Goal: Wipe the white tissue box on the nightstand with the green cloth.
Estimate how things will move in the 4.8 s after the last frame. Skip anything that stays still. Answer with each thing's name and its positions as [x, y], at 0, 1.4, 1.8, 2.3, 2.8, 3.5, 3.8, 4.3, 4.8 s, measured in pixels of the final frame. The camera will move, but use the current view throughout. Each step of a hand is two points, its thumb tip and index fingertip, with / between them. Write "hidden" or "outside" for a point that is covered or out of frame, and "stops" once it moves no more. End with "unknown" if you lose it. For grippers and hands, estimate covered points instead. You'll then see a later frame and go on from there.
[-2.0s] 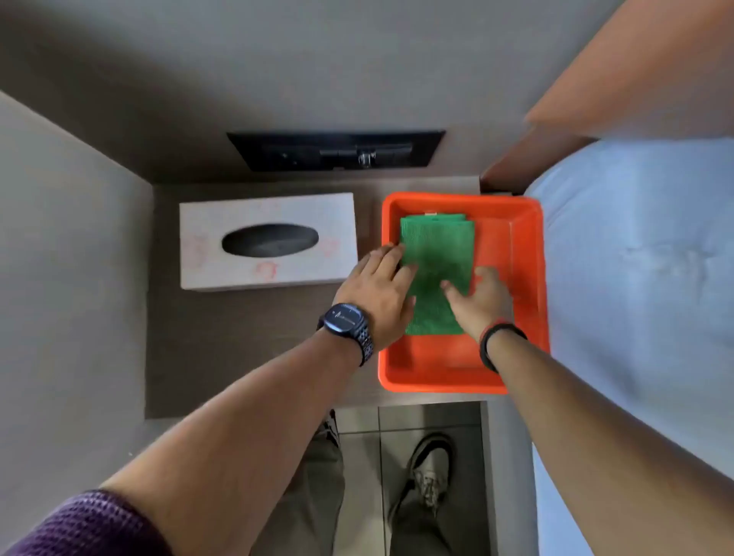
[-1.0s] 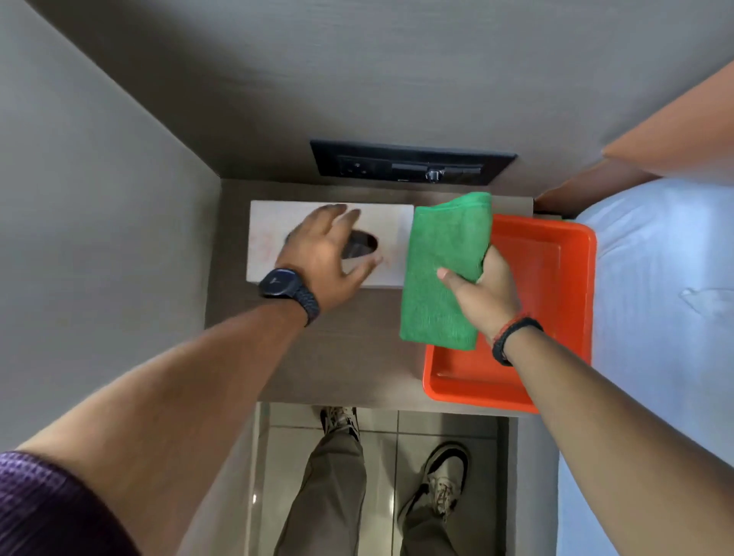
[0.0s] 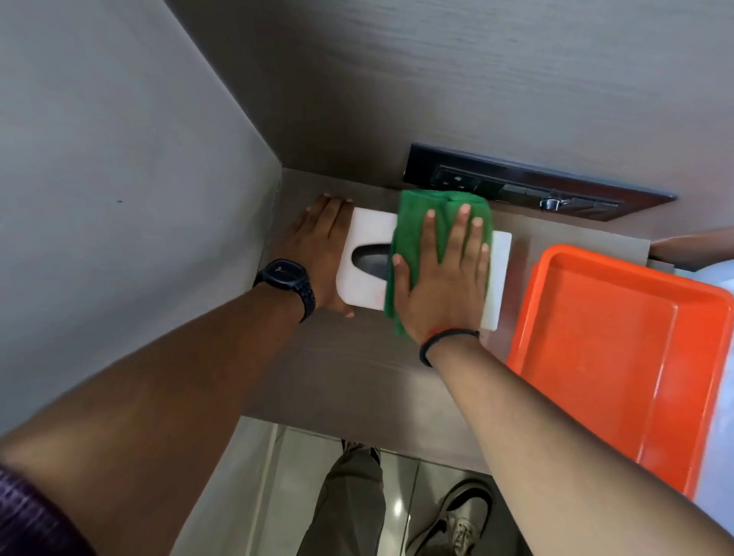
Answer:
green cloth: [439, 258] [451, 265] [405, 260] [414, 262] [346, 251] [333, 253] [349, 259] [354, 261] [516, 267]
left hand: [351, 318]/[344, 204] [353, 322]/[348, 210] [348, 316]/[341, 189] [457, 266]/[427, 200] [361, 249]/[345, 191] [347, 254]/[332, 196] [382, 258]/[362, 203] [333, 238]/[337, 202] [449, 274]/[403, 219]
right hand: [405, 257]/[437, 217] [432, 265]/[456, 229] [415, 256]/[439, 223] [483, 260]/[499, 226] [484, 263]/[501, 226] [483, 263]/[500, 227] [481, 263]/[502, 229] [349, 279]/[373, 270] [528, 293]/[545, 279]

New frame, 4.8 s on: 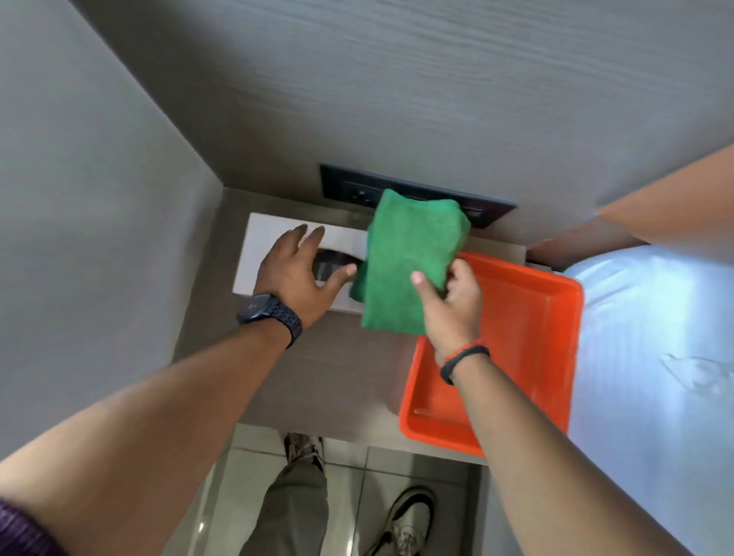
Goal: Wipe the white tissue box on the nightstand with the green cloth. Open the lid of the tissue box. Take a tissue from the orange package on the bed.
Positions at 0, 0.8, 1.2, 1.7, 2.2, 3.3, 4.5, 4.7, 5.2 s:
green cloth: [409, 263] [468, 318] stops
white tissue box lid with oval slot: [321, 264] [321, 264] [322, 265] [323, 266] [321, 266] [296, 351] [312, 356] stops
left hand: [349, 265]/[314, 224] [393, 297]/[372, 228] [297, 232]/[245, 213] [287, 254]/[260, 242] [281, 255]/[242, 235] [255, 338]/[218, 318] outside outside outside
right hand: [412, 279]/[423, 267] [437, 323]/[465, 291] [394, 273]/[420, 261] [361, 265]/[387, 268] [359, 266]/[391, 261] [339, 352]/[377, 340] outside outside outside

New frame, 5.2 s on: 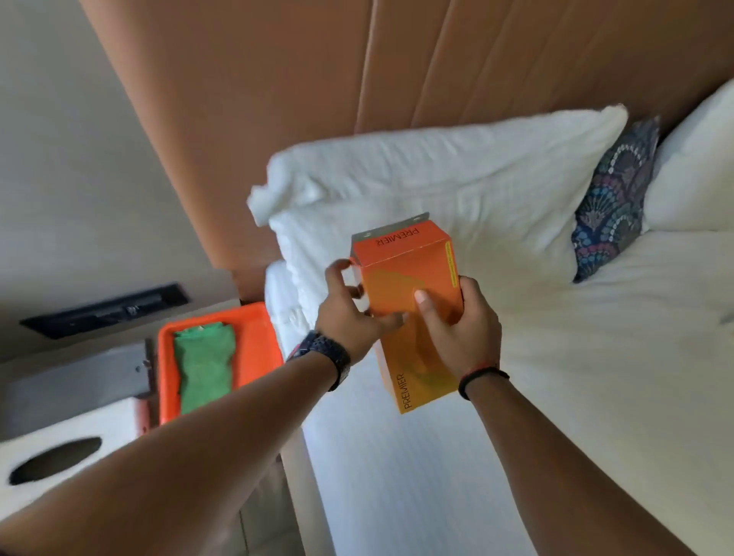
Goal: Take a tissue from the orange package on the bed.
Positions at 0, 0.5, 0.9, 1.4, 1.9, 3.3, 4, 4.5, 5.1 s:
orange Premier tissue package: [409, 315] hidden hidden hidden hidden hidden hidden hidden [173, 14]

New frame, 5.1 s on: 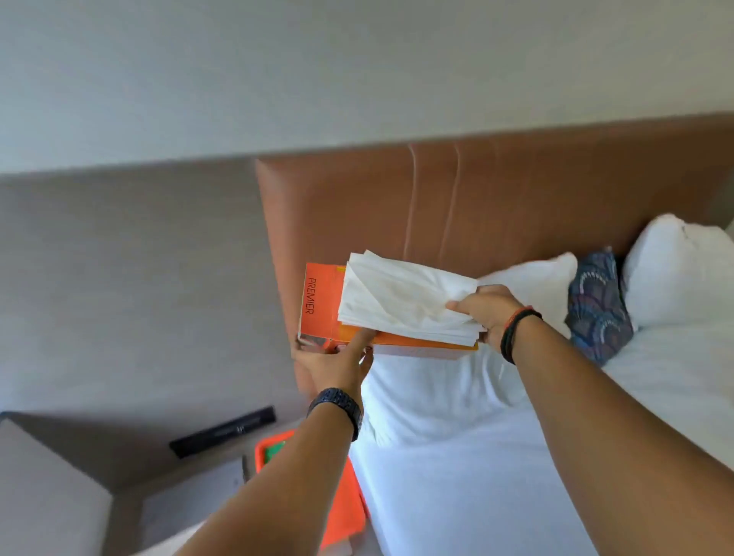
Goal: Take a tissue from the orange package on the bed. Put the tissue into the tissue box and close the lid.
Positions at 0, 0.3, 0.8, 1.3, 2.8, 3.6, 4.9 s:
white tissue box lid with oval slot: [172, 547] [172, 547] [172, 547] [172, 547] [172, 547] [172, 547] [177, 489]
orange Premier tissue package: [384, 327] [428, 439] [447, 481] [446, 472] hidden hidden hidden
stack of white tissues: [409, 299] [454, 425] [474, 473] [399, 406] [182, 484] [172, 483] [151, 481]
left hand: [379, 341]/[320, 328] [428, 451]/[371, 436] [440, 481]/[412, 488] [351, 402]/[358, 421] [179, 498]/[160, 503] [179, 510]/[162, 484] [151, 493]/[130, 496]
right hand: [447, 316]/[449, 311] [486, 437]/[486, 428] [504, 490]/[508, 484] [431, 399]/[426, 385] [218, 477]/[231, 466] [204, 485]/[209, 466] [203, 472]/[226, 462]

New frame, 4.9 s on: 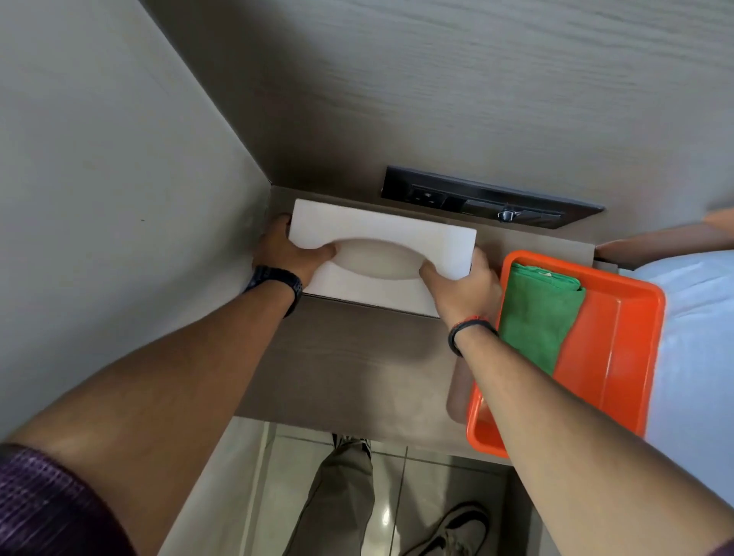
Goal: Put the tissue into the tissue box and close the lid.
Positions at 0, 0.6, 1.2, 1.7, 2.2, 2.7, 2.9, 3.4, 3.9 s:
stack of white tissues: [378, 259] [378, 259] [378, 259] [378, 259] [378, 259] [378, 259] [378, 259] [362, 266] [373, 270]
left hand: [340, 241]/[306, 221] [345, 241]/[309, 222] [346, 243]/[310, 225] [345, 249]/[311, 228] [343, 255]/[309, 237] [364, 280]/[320, 208] [366, 304]/[346, 221] stops
right hand: [426, 260]/[457, 258] [427, 255]/[452, 256] [429, 261]/[456, 260] [429, 269]/[460, 268] [428, 274]/[463, 271] [423, 266]/[469, 255] [397, 266]/[399, 261] [389, 269]/[386, 275] [392, 251]/[393, 238]

